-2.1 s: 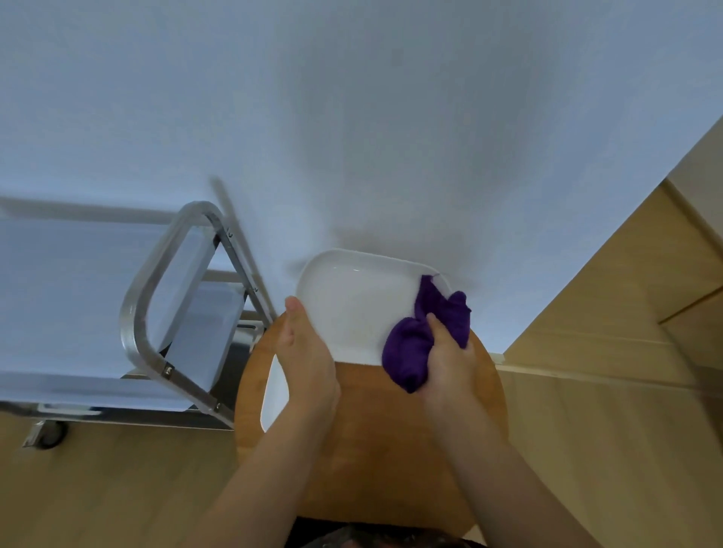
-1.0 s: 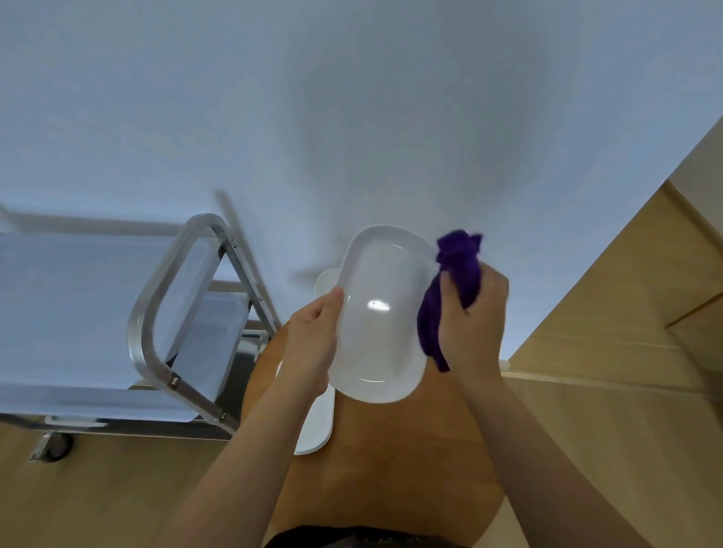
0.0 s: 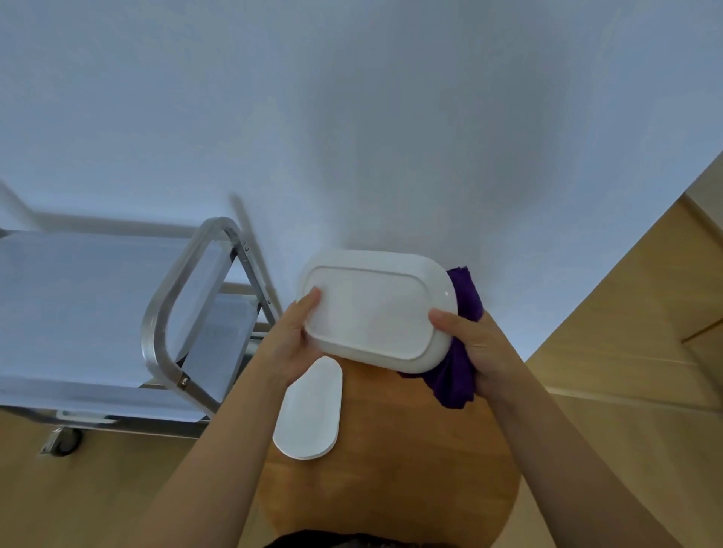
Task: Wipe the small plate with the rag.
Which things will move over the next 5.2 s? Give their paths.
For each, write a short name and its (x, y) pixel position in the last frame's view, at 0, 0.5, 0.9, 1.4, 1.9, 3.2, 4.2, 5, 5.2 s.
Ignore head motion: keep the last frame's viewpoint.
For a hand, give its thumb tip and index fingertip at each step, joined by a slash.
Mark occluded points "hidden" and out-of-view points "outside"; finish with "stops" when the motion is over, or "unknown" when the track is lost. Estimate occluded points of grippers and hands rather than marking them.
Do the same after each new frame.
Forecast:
purple rag: (455, 362) (470, 287) (359, 320) (419, 341) (400, 378) (381, 388) (384, 368) (410, 354) (415, 357)
small white oblong plate: (377, 311) (366, 311) (431, 348) (374, 330) (393, 318) (307, 401) stops
left hand: (321, 288)/(340, 290) (304, 281)/(323, 285) (335, 313)/(354, 318) (308, 280)/(329, 323) (385, 319)/(389, 350) (279, 445)/(275, 447) (324, 339)/(329, 355) (330, 311)/(328, 319) (331, 312)/(329, 321)
right hand: (422, 312)/(417, 286) (458, 279)/(450, 281) (348, 297)/(342, 269) (429, 284)/(416, 308) (404, 297)/(372, 315) (370, 354)/(375, 356) (374, 342)/(380, 342) (404, 327)/(410, 328) (408, 329)/(415, 330)

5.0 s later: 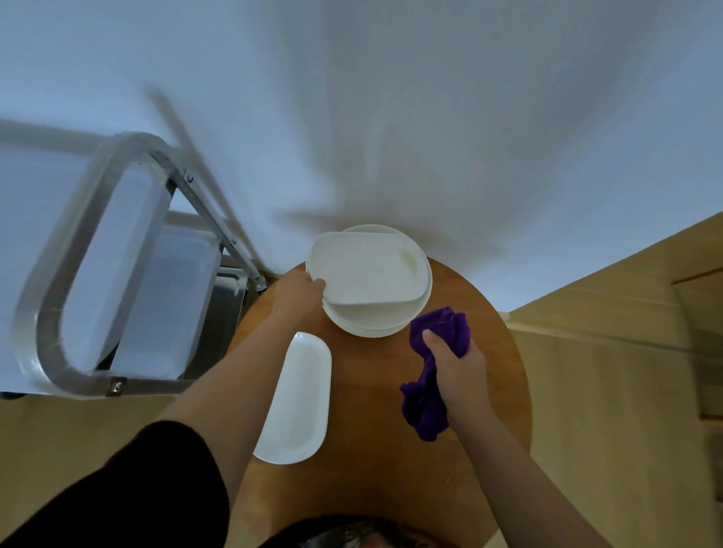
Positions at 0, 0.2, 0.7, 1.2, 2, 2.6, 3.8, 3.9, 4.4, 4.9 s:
purple rag: (430, 373) (437, 376) (466, 377) (469, 376) (419, 416) (469, 439) (481, 439) (474, 421) (440, 485) (536, 471)
small white oblong plate: (368, 267) (369, 268) (369, 273) (400, 355) (451, 415) (411, 382) (398, 437) (391, 459) (410, 402) (420, 416)
left hand: (316, 283)/(313, 297) (317, 287)/(315, 301) (329, 295)/(322, 273) (330, 330)/(351, 329) (330, 359)/(359, 369) (309, 321)/(347, 331) (380, 414)/(392, 413) (378, 431)/(387, 433) (374, 377)/(410, 394) (322, 333)/(364, 375)
right hand: (423, 330)/(433, 335) (429, 334)/(438, 337) (462, 346)/(471, 343) (451, 336)/(469, 325) (352, 446)/(334, 366) (452, 513)/(423, 458) (483, 472)/(455, 455) (498, 459)/(462, 427) (367, 496)/(381, 409) (458, 478)/(492, 460)

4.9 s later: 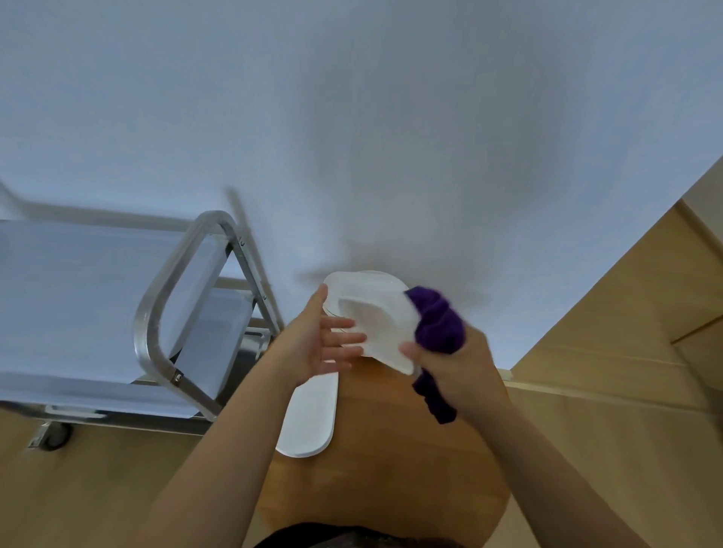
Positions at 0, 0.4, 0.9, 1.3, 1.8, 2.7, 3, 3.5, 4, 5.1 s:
purple rag: (437, 333) (464, 375) (383, 334) (413, 354) (430, 361) (469, 324) (442, 315) (428, 381) (365, 340) (378, 402)
small white oblong plate: (382, 328) (382, 324) (378, 396) (366, 374) (372, 329) (407, 348) (400, 323) (376, 298) (355, 299) (322, 378)
left hand: (327, 285)/(353, 324) (332, 316)/(341, 298) (370, 361)/(390, 332) (344, 340)/(363, 317) (345, 297)/(353, 283) (373, 298)/(398, 317) (377, 297)/(398, 299) (344, 289)/(358, 293) (322, 291)/(340, 298) (281, 387)/(288, 390)
right hand: (398, 344)/(413, 328) (453, 323)/(440, 319) (348, 323)/(337, 296) (375, 323)/(370, 309) (426, 316)/(426, 317) (446, 284)/(454, 289) (435, 281)/(448, 267) (431, 352)/(423, 360) (345, 343)/(338, 315) (364, 354)/(371, 354)

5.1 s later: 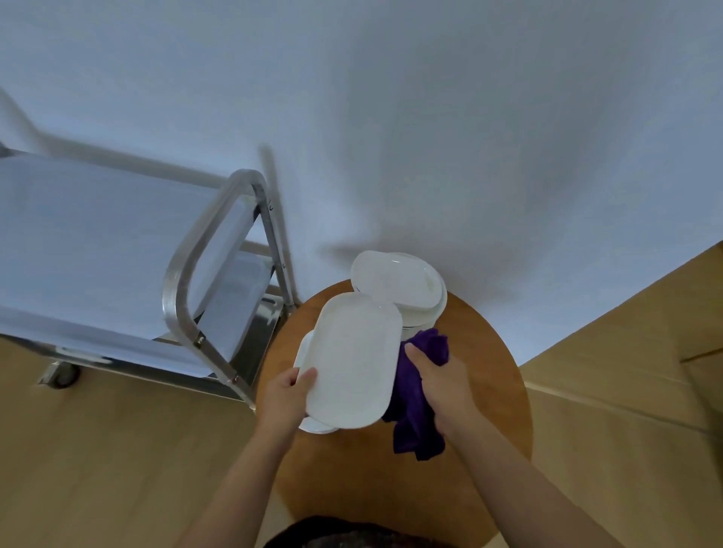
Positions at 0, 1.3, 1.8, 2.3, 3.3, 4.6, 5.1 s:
purple rag: (416, 395) (415, 343) (432, 326) (477, 316) (523, 307) (533, 326) (484, 342)
small white oblong plate: (352, 360) (329, 378) stops
small white oblong plate: (396, 279) (396, 279) (402, 261) (427, 257) (490, 321) (492, 305) (524, 374)
left hand: (313, 365)/(320, 370) (365, 279)/(356, 295) (364, 284)/(367, 287) (375, 273)/(381, 272) (417, 263)/(423, 283) (387, 220)/(403, 253) (460, 255)/(464, 294)
right hand: (406, 344)/(412, 344) (418, 312)/(426, 312) (434, 298)/(441, 299) (480, 299)/(478, 297) (455, 286)/(483, 254) (533, 297)/(525, 269) (426, 301)/(427, 252)

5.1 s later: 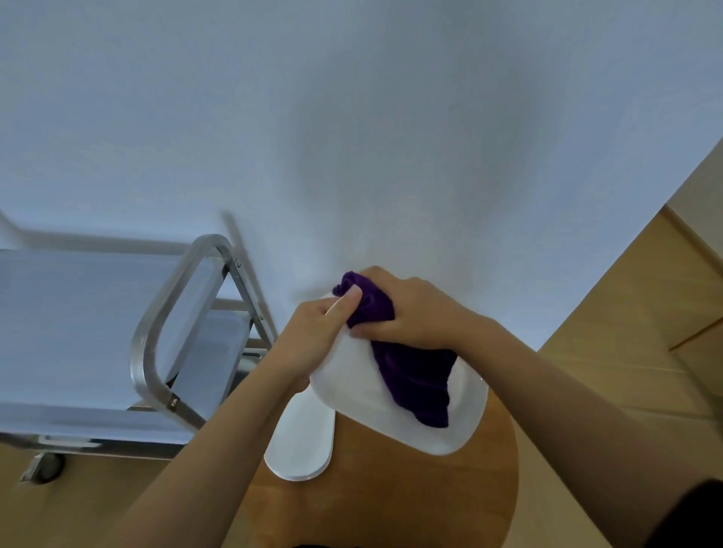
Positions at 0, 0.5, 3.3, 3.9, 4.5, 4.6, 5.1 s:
purple rag: (404, 356) (452, 337) (486, 311) (371, 306) (429, 313) (410, 333) (366, 390)
small white oblong plate: (390, 373) (374, 332) (393, 324) (419, 296) (340, 304) (326, 305) (331, 338)
left hand: (359, 283)/(379, 315) (324, 256)/(333, 280) (317, 263)/(337, 288) (340, 266)/(371, 270) (260, 279)/(290, 299) (280, 281)/(293, 312) (303, 364)/(297, 360)
right hand: (347, 327)/(346, 285) (409, 313)/(404, 283) (481, 301)/(470, 301) (329, 314)/(338, 263) (430, 286)/(434, 271) (420, 286)/(418, 290) (362, 352)/(370, 329)

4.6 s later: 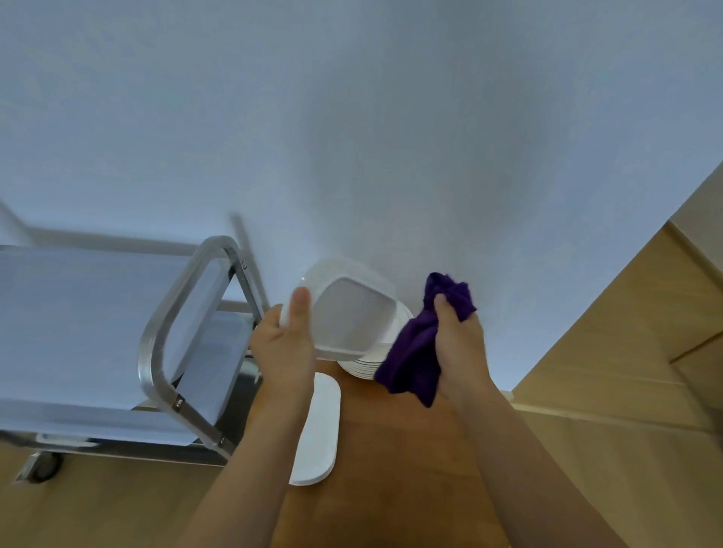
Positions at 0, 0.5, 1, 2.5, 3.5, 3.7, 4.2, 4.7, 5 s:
purple rag: (424, 339) (377, 395) (370, 427) (387, 355) (369, 315) (368, 313) (413, 315) (413, 347) (405, 333)
small white oblong plate: (342, 310) (342, 342) (299, 399) (300, 413) stops
small white oblong plate: hidden (362, 307) (362, 307) (356, 295) (403, 304) (411, 308) (380, 320) (402, 325) (404, 320)
left hand: (298, 284)/(310, 316) (315, 368)/(309, 363) (277, 429)/(279, 429) (326, 330)/(325, 338) (350, 322)/(366, 318) (339, 318)/(359, 317) (302, 310)/(319, 323) (329, 315)/(348, 323) (336, 311)/(354, 313)
right hand: (435, 293)/(431, 296) (373, 357)/(381, 334) (362, 392)/(376, 379) (383, 333)/(393, 323) (359, 331)/(355, 302) (358, 328)/(347, 297) (418, 333)/(400, 305) (394, 391)/(410, 337) (419, 364)/(408, 331)

